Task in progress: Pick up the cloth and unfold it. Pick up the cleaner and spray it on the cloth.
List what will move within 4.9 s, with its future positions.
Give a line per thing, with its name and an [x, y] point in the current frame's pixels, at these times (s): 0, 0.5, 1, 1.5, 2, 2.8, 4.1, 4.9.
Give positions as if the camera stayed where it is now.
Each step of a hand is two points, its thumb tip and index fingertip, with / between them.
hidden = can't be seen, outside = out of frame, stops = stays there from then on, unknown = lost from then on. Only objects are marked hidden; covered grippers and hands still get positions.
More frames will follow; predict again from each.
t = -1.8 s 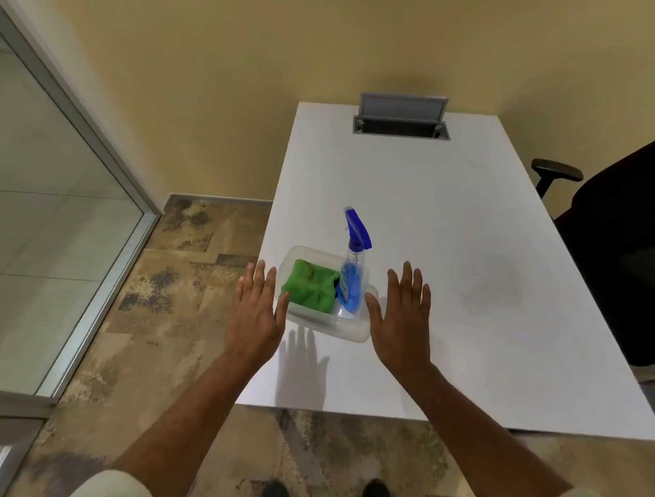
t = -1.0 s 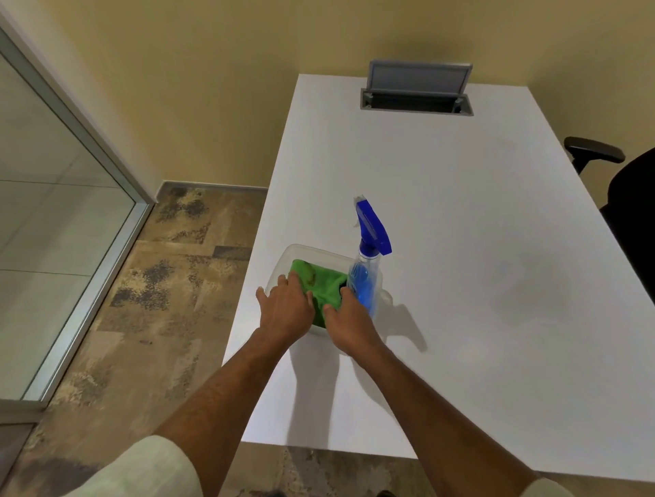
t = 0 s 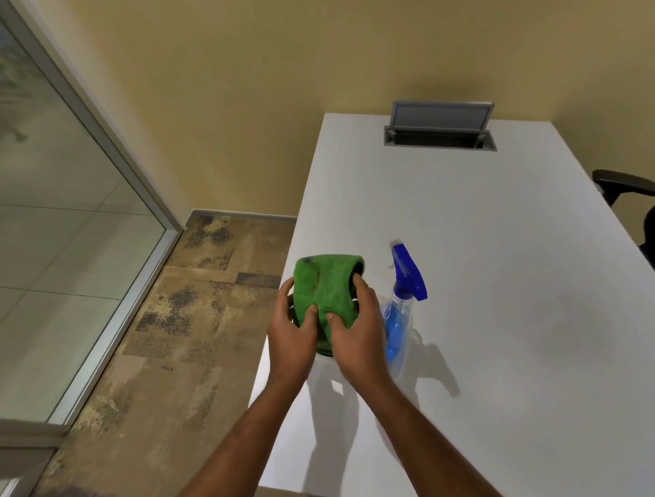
green cloth with black trim: [327, 292] [300, 275] [248, 277] [245, 276] [268, 304] [283, 320] [259, 266] [268, 261]
left hand: [310, 310]/[295, 278] [308, 285]/[316, 265] [201, 249]/[235, 228] [168, 201]/[239, 205] [191, 242]/[257, 236] [225, 284]/[267, 273] [206, 227]/[240, 221] [213, 205]/[249, 198]
right hand: [332, 311]/[351, 272] [295, 322]/[303, 255] [349, 254]/[400, 190] [301, 282]/[336, 198] [334, 289]/[340, 254] [344, 265]/[337, 225] [383, 337]/[419, 300] [374, 250]/[388, 236]

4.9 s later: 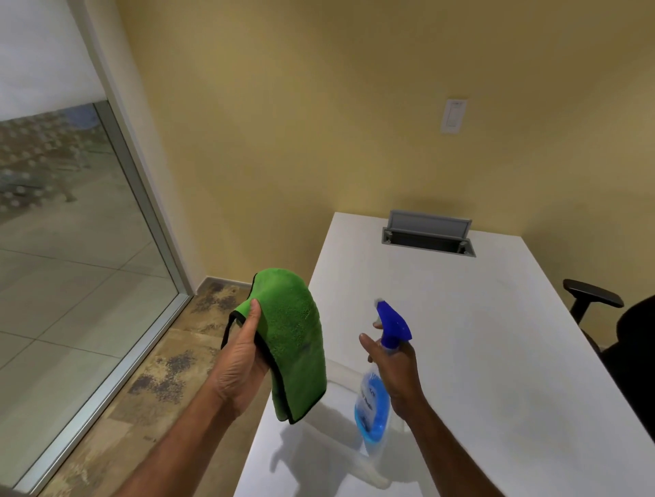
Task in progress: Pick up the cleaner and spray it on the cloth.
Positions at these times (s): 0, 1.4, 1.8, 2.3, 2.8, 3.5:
green cloth with black trim: [288, 340] [265, 325] [243, 322] [255, 344] [240, 346] [234, 348]
blue cleaner spray bottle: [377, 387] [327, 367] [297, 377] [283, 370] [272, 360] [245, 369]
left hand: [258, 300]/[280, 295] [204, 273]/[248, 275] [186, 281]/[226, 276] [188, 299]/[233, 295] [178, 310]/[224, 303] [170, 312]/[216, 304]
right hand: [362, 338]/[373, 328] [282, 295]/[300, 298] [263, 308]/[283, 307] [248, 312]/[265, 303] [254, 319]/[261, 310] [236, 309]/[245, 299]

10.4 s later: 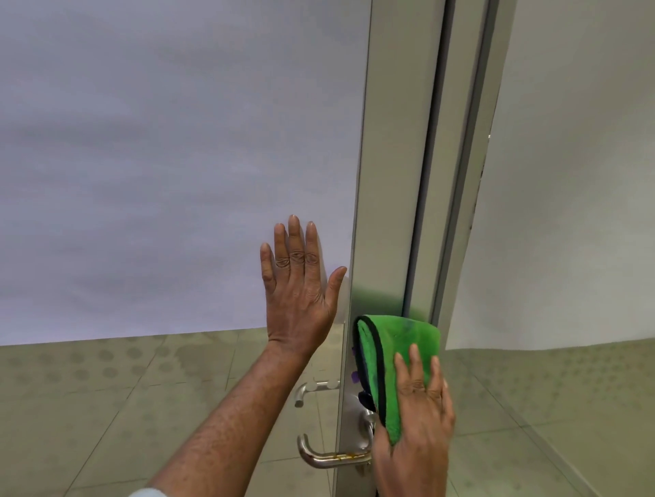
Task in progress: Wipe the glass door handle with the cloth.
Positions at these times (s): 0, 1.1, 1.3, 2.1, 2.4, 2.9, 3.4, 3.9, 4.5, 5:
green cloth with black trim: [394, 364] [359, 412] [356, 424] [443, 483] [403, 463] [360, 418] [348, 433] [361, 446] [342, 457] [327, 458]
right hand: [372, 424]/[401, 350] [355, 494]/[355, 454] [362, 453]/[347, 415] [450, 474]/[439, 450] [400, 440]/[403, 424] [348, 433]/[350, 397] [338, 439]/[340, 420] [349, 470]/[358, 416] [312, 491]/[325, 442] outside/[283, 457]

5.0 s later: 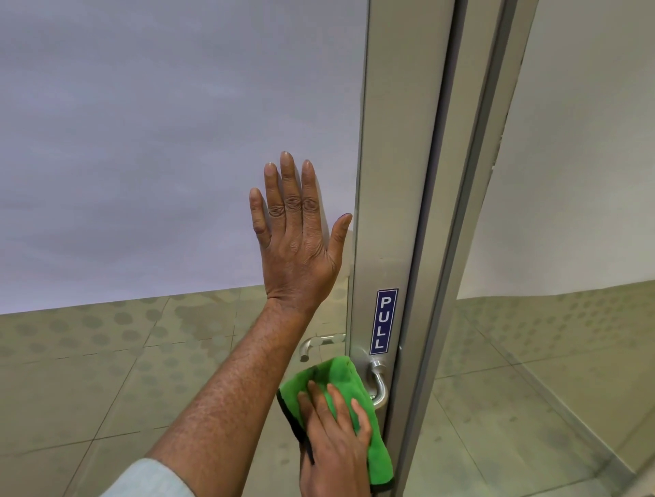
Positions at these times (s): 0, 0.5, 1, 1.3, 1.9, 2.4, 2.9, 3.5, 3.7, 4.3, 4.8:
green cloth with black trim: [336, 410] [343, 419] [414, 463] [400, 455] [370, 485] [360, 474] [388, 485] [426, 473] [397, 458] [353, 429] [315, 443]
left hand: [341, 207]/[295, 161] [340, 211]/[297, 162] [334, 215]/[298, 167] [300, 313]/[308, 287] [328, 408]/[342, 414] [358, 414]/[345, 382] [382, 401]/[385, 378] [310, 246]/[255, 199] [324, 230]/[263, 186] [329, 230]/[280, 187] [329, 231]/[280, 186]
right hand: [295, 452]/[291, 411] [324, 440]/[316, 448] [409, 483]/[400, 446] [414, 445]/[408, 424] [383, 459]/[351, 447] [381, 489]/[437, 405] outside/[424, 398] [425, 484]/[457, 425] [394, 477]/[416, 419] [333, 436]/[359, 368] [300, 423]/[323, 399]

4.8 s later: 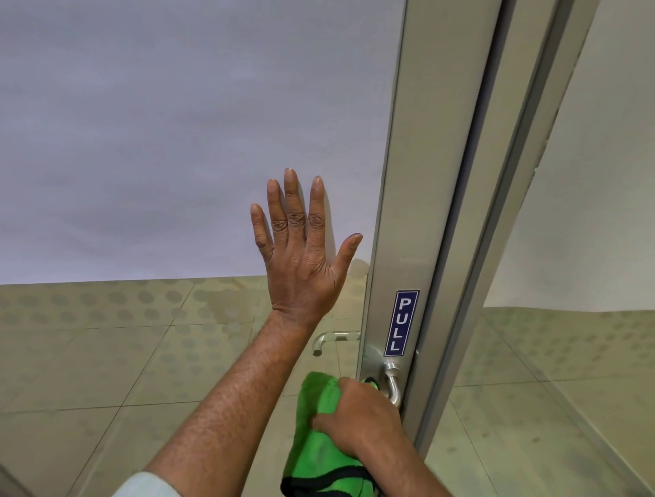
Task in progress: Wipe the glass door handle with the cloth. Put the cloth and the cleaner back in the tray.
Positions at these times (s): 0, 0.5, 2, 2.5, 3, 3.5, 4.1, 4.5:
green cloth with black trim: [322, 441] [353, 425] [429, 488] outside outside hidden hidden hidden
left hand: [351, 225]/[304, 176] [351, 227]/[303, 177] [368, 332]/[364, 302] outside/[385, 484] outside unknown
right hand: [309, 419]/[334, 397] [348, 431]/[355, 387] outside/[452, 430] outside/[445, 412] outside unknown

